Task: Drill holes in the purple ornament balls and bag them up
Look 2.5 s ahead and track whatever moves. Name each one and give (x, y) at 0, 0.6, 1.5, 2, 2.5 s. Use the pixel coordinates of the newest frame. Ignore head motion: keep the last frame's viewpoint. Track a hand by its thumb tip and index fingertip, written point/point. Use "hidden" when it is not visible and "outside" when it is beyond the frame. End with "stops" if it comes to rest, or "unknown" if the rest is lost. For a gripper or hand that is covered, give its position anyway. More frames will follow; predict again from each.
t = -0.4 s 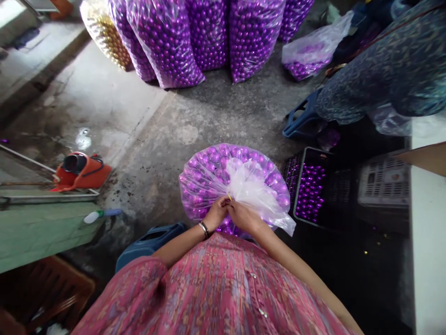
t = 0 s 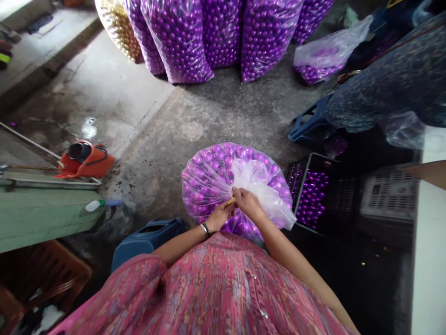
yellow tie string: (229, 202) (231, 197) (238, 201) (239, 202) (235, 196)
left hand: (234, 204)/(235, 211) (237, 200)/(236, 205) (238, 218)/(240, 222) (243, 226)/(240, 233) (232, 199)/(234, 200)
right hand: (226, 194)/(232, 199) (228, 201)/(228, 198) (232, 170)/(227, 178) (233, 162)/(229, 170) (234, 202)/(233, 207)

